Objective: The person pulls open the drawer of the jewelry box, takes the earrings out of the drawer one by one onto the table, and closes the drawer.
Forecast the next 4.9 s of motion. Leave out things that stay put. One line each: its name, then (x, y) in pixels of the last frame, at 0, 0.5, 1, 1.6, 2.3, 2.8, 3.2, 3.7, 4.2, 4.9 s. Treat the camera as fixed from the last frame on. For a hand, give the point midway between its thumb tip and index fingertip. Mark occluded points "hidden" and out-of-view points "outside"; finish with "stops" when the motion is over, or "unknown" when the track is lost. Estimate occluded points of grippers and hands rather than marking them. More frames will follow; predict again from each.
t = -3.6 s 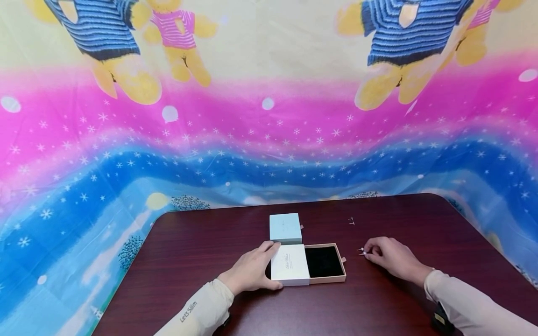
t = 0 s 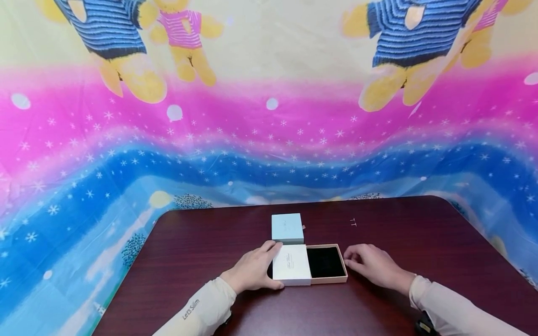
right hand: (347, 263) (346, 264) (348, 264) (347, 264) (343, 264) (341, 265) (340, 266) (338, 266) (337, 265) (333, 266)

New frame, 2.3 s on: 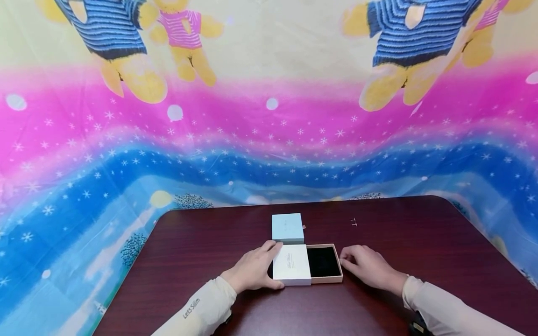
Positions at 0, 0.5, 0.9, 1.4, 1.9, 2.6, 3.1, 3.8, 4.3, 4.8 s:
white jewelry box drawer with black lining: (324, 263) (323, 263) (321, 263) (321, 263) (321, 263) (318, 263) (317, 263) (315, 264) stops
right hand: (344, 264) (341, 265) (340, 266) (339, 266) (338, 265) (333, 266) (330, 265) (326, 266) (323, 266) (320, 266)

